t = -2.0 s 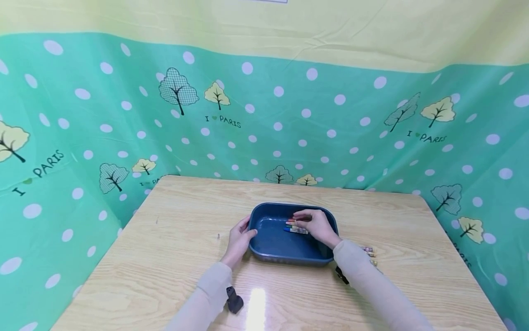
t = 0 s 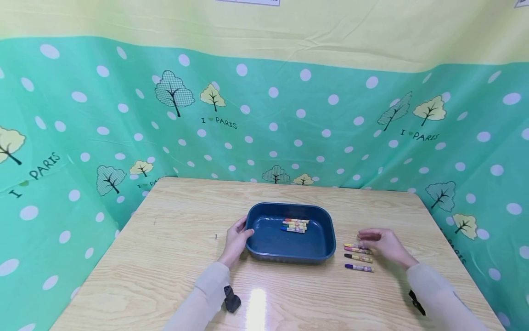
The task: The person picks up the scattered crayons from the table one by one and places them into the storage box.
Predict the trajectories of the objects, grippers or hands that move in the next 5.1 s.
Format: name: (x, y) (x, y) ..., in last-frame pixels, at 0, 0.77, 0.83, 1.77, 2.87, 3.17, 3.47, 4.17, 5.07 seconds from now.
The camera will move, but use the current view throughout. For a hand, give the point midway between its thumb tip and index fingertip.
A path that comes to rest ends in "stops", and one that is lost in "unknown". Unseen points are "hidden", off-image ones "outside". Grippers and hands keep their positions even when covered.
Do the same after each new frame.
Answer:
yellow crayon: (356, 246) (356, 244) (357, 244) (355, 233) (313, 222) (302, 224) (296, 226) (291, 228) (290, 232)
right hand: (357, 240) (354, 243) (354, 243) (353, 233) (310, 223) (300, 224) (293, 227) (286, 229) (284, 228)

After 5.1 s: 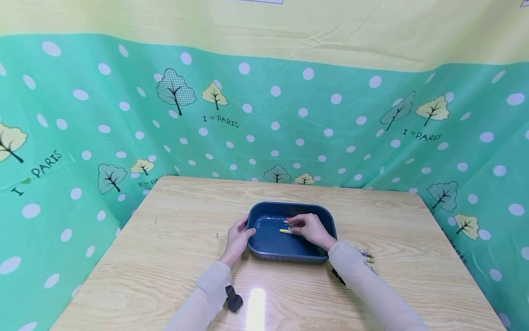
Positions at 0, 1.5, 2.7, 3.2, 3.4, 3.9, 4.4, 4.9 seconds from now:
pink crayon: (359, 251) (359, 251) (358, 251) (358, 249) (359, 248) (362, 237) (349, 221) (329, 217)
right hand: (286, 228) (329, 222) (353, 247) (353, 248) (353, 247) (356, 236) (343, 221) (323, 216)

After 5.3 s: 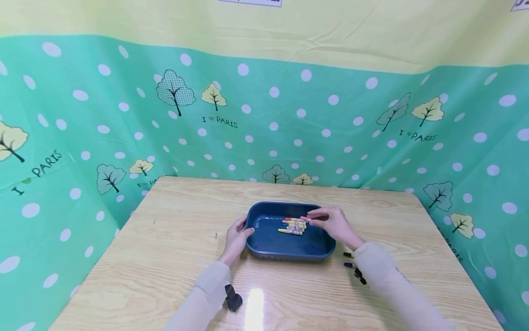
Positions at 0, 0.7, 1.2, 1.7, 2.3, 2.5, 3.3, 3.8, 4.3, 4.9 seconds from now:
pink crayon: (312, 221) (297, 225) (289, 231) (288, 236) (286, 247) (286, 247) hidden hidden hidden hidden
right hand: (306, 219) (290, 226) (281, 230) (281, 231) (283, 226) (285, 225) (330, 223) (348, 236) (353, 248) (353, 254)

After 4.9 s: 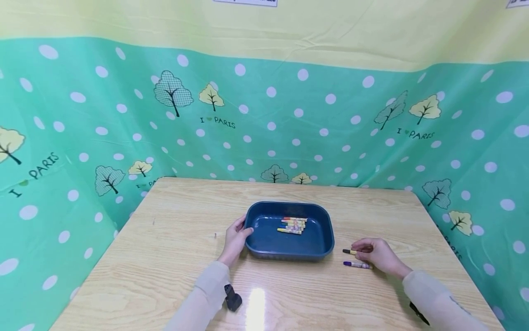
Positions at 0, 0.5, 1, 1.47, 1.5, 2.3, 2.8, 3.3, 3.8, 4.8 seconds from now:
black crayon: (356, 253) (355, 251) (351, 231) (335, 222) (333, 221) (308, 223) (297, 225) (291, 230) (289, 249) (289, 249)
right hand: (352, 253) (352, 251) (348, 232) (331, 222) (330, 222) (304, 224) (292, 226) (286, 232) (286, 229) (305, 219)

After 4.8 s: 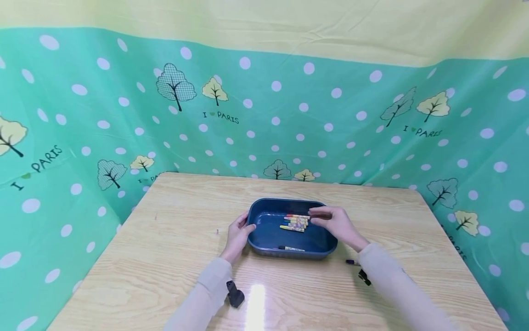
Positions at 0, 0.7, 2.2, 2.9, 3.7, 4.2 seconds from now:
purple crayon: (358, 263) (358, 263) (359, 254) (359, 232) (322, 218) (304, 219)
right hand: (308, 216) (351, 235) (356, 254) (356, 232) (321, 218) (301, 219)

